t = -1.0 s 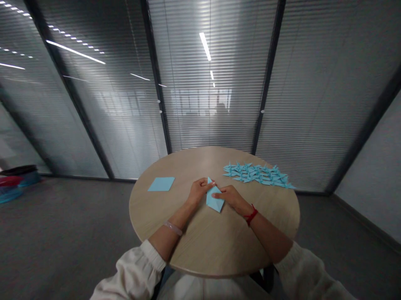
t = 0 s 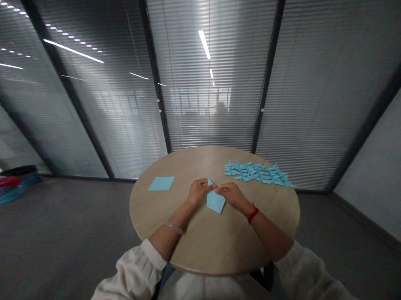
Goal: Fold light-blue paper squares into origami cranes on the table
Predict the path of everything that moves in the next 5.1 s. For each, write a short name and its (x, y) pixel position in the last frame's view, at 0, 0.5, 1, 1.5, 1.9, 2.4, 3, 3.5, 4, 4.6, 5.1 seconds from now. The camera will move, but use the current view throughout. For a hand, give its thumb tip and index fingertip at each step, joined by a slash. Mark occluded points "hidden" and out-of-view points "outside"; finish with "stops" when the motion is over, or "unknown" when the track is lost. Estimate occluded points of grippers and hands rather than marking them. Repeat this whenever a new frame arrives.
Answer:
partly folded light-blue paper: (216, 199) (211, 194) (210, 192) (209, 193) (211, 190) (221, 187) (221, 189) (218, 181) (218, 185) (213, 182) (211, 178)
left hand: (219, 188)/(214, 188) (214, 181)/(210, 183) (208, 176)/(208, 183) (205, 175)/(205, 180) (204, 175)/(204, 179) (215, 189)/(214, 180) (215, 186)/(217, 187) (214, 182)/(209, 185) (220, 192)/(220, 194) (216, 189)/(216, 186) (212, 185)/(211, 182)
right hand: (214, 191)/(217, 196) (215, 190)/(215, 195) (214, 191)/(216, 196) (214, 191)/(215, 196) (218, 186)/(218, 190) (226, 179)/(224, 180) (223, 178)/(222, 174) (225, 181)/(228, 170) (225, 180)/(225, 169) (219, 189)/(210, 186) (219, 189)/(213, 189)

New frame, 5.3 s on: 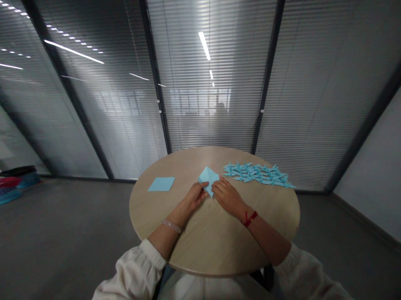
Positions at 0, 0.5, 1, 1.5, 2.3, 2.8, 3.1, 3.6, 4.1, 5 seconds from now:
partly folded light-blue paper: (209, 179) (210, 178) (212, 178) (213, 177) (216, 179) (217, 181) stops
left hand: (209, 184)/(209, 182) (208, 180)/(209, 181) (210, 178)/(213, 181) (217, 186)/(218, 186) (215, 184)/(210, 184) (215, 184)/(212, 184) (211, 182)/(211, 182) (212, 182)/(210, 182) (208, 178)/(207, 179) (204, 176)/(204, 178)
right hand: (215, 193)/(210, 194) (214, 191)/(214, 192) (218, 186)/(219, 186) (218, 184)/(222, 182) (217, 186)/(220, 180) (216, 189)/(217, 189) stops

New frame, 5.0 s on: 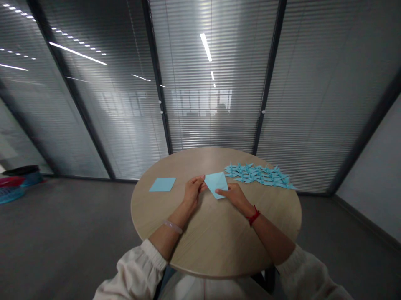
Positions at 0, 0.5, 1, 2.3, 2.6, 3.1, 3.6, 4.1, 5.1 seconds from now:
partly folded light-blue paper: (217, 184) (216, 184) (218, 183) (216, 184) (217, 183) (218, 184) (220, 184) (220, 181) (223, 179)
right hand: (216, 191)/(217, 191) (215, 191)/(216, 193) (217, 190)/(218, 191) (215, 191)/(215, 191) (216, 189)/(217, 191) (217, 188)/(218, 191) (218, 188)/(218, 190) (219, 186)/(219, 189) (220, 184)/(220, 187)

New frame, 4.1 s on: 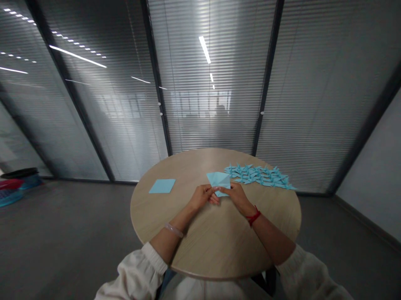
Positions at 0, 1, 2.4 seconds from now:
partly folded light-blue paper: (220, 182) (223, 180) (215, 190)
left hand: (219, 187)/(217, 194) (220, 189)/(218, 198) (213, 180)/(213, 188)
right hand: (219, 188)/(219, 190) (221, 185)/(220, 188) (223, 185)/(217, 181)

